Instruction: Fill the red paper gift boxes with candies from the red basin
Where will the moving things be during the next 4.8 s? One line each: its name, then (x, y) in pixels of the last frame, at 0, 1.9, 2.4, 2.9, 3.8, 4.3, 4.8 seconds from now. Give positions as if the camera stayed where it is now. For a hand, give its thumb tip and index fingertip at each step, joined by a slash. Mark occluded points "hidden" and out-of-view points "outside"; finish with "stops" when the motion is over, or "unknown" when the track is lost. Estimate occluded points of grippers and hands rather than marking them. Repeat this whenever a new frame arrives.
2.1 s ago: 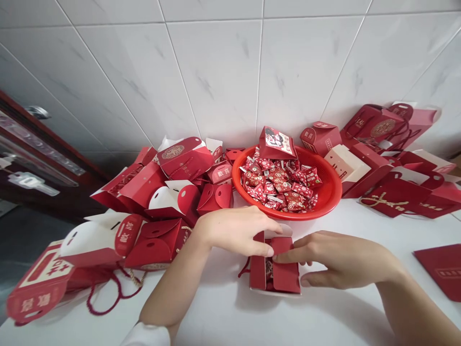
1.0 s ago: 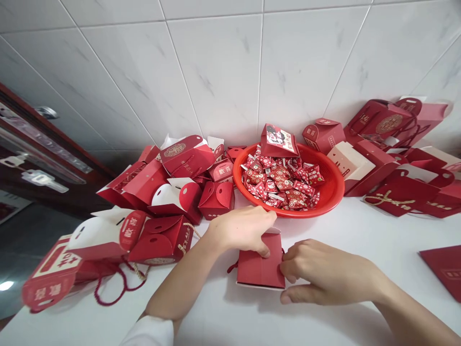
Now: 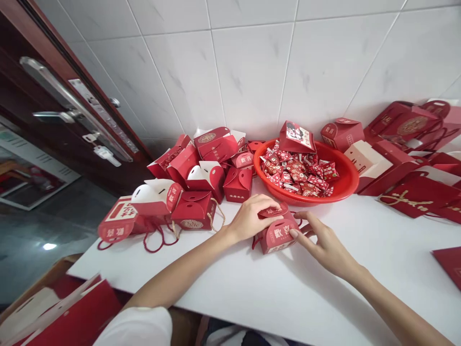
right hand: (290, 227)/(291, 222) (296, 226)/(293, 212) (294, 232)/(292, 212) (294, 225)/(294, 209) (297, 220)/(293, 212) (297, 219)/(293, 209) (298, 220)/(293, 207)

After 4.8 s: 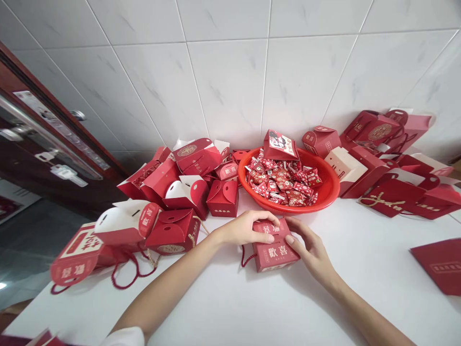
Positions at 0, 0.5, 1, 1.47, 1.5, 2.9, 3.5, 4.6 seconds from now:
red gift box with cord handles: (274, 246) (274, 246) (273, 245) (273, 246) (274, 245) (435, 263) outside (448, 268)
open red box with cream interior: (345, 170) (345, 170) (345, 170) (345, 170) (345, 170) (345, 170) (345, 170) (365, 205)
left hand: (276, 241)/(280, 228) (275, 241)/(279, 228) (274, 237)/(280, 228) (262, 230)/(262, 218) (262, 230)/(260, 219) (309, 255)/(301, 252) stops
right hand: (286, 234)/(281, 219) (283, 240)/(280, 216) (283, 240)/(280, 217) (283, 240)/(280, 217) (283, 240)/(280, 217) (410, 266)/(393, 263) (459, 256)/(438, 257) (364, 178)/(367, 184)

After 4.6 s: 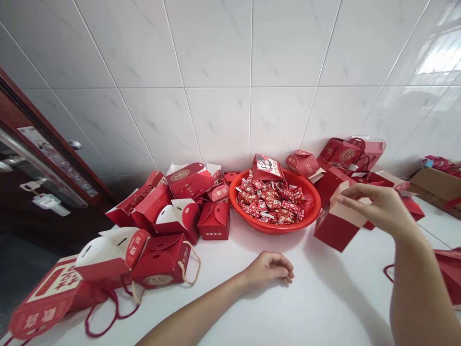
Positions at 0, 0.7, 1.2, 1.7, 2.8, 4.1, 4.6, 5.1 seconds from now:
open red box with cream interior: (341, 220) (264, 252) (255, 255) (258, 257) (260, 263) stops
left hand: (297, 275)/(292, 270) (262, 267)/(242, 215) (237, 240)/(232, 238) (229, 256)/(254, 234) (261, 242)/(277, 244) (264, 200)/(265, 197) (262, 203)/(257, 204) (258, 192)/(259, 190)
right hand: (335, 196)/(341, 201) (284, 240)/(278, 231) (278, 265)/(263, 233) unknown

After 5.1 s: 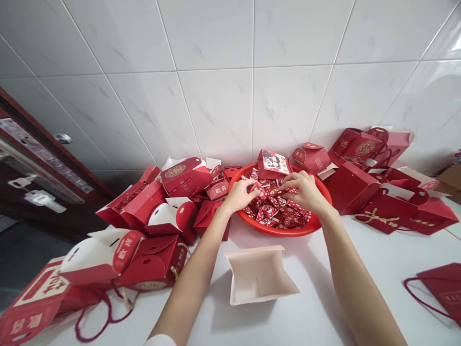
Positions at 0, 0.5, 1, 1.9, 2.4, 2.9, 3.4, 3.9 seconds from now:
handful of red wrapped candies: (282, 190) (276, 187) (272, 184) (277, 182) (275, 186) (275, 181) (276, 184) (280, 181)
left hand: (260, 191)/(261, 188) (264, 186)/(263, 195) (269, 187)/(261, 192) (260, 189)/(260, 173) (263, 189)/(258, 177) (271, 187)/(266, 183) (271, 196)/(264, 183) (274, 195)/(270, 193)
right hand: (283, 193)/(276, 192) (278, 189)/(266, 190) (272, 180)/(274, 184) (278, 175)/(283, 180) (270, 193)/(271, 183) (268, 190)/(270, 181) (272, 186)/(272, 181) (275, 182)/(278, 176)

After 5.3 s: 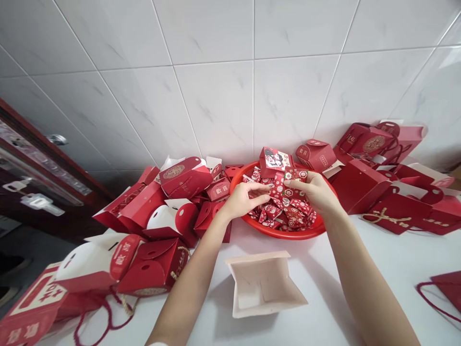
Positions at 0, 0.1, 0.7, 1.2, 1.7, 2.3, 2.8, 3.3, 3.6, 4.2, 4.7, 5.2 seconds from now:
handful of red wrapped candies: (287, 185) (287, 187) (283, 195) (284, 195) (283, 188) (293, 185) (280, 190) (285, 182) (284, 185) (289, 185) (292, 183) (279, 182)
left hand: (269, 196)/(271, 191) (262, 195)/(267, 191) (261, 197)/(258, 196) (260, 180)/(252, 186) (263, 176)/(253, 182) (264, 184)/(254, 186) (256, 173)/(257, 180) (267, 185)/(264, 175) (270, 185)/(268, 180) (273, 186)/(272, 187) (269, 181)/(269, 181) (263, 178)/(259, 181)
right hand: (282, 181)/(283, 179) (281, 187)/(283, 184) (277, 205)/(284, 203) (277, 197)/(286, 197) (275, 182)/(272, 182) (285, 190)/(281, 187) (279, 194)/(267, 176) (284, 183)/(277, 177) (280, 184)/(278, 180) (284, 184)/(284, 181) (286, 179)/(284, 177) (275, 184)/(270, 182)

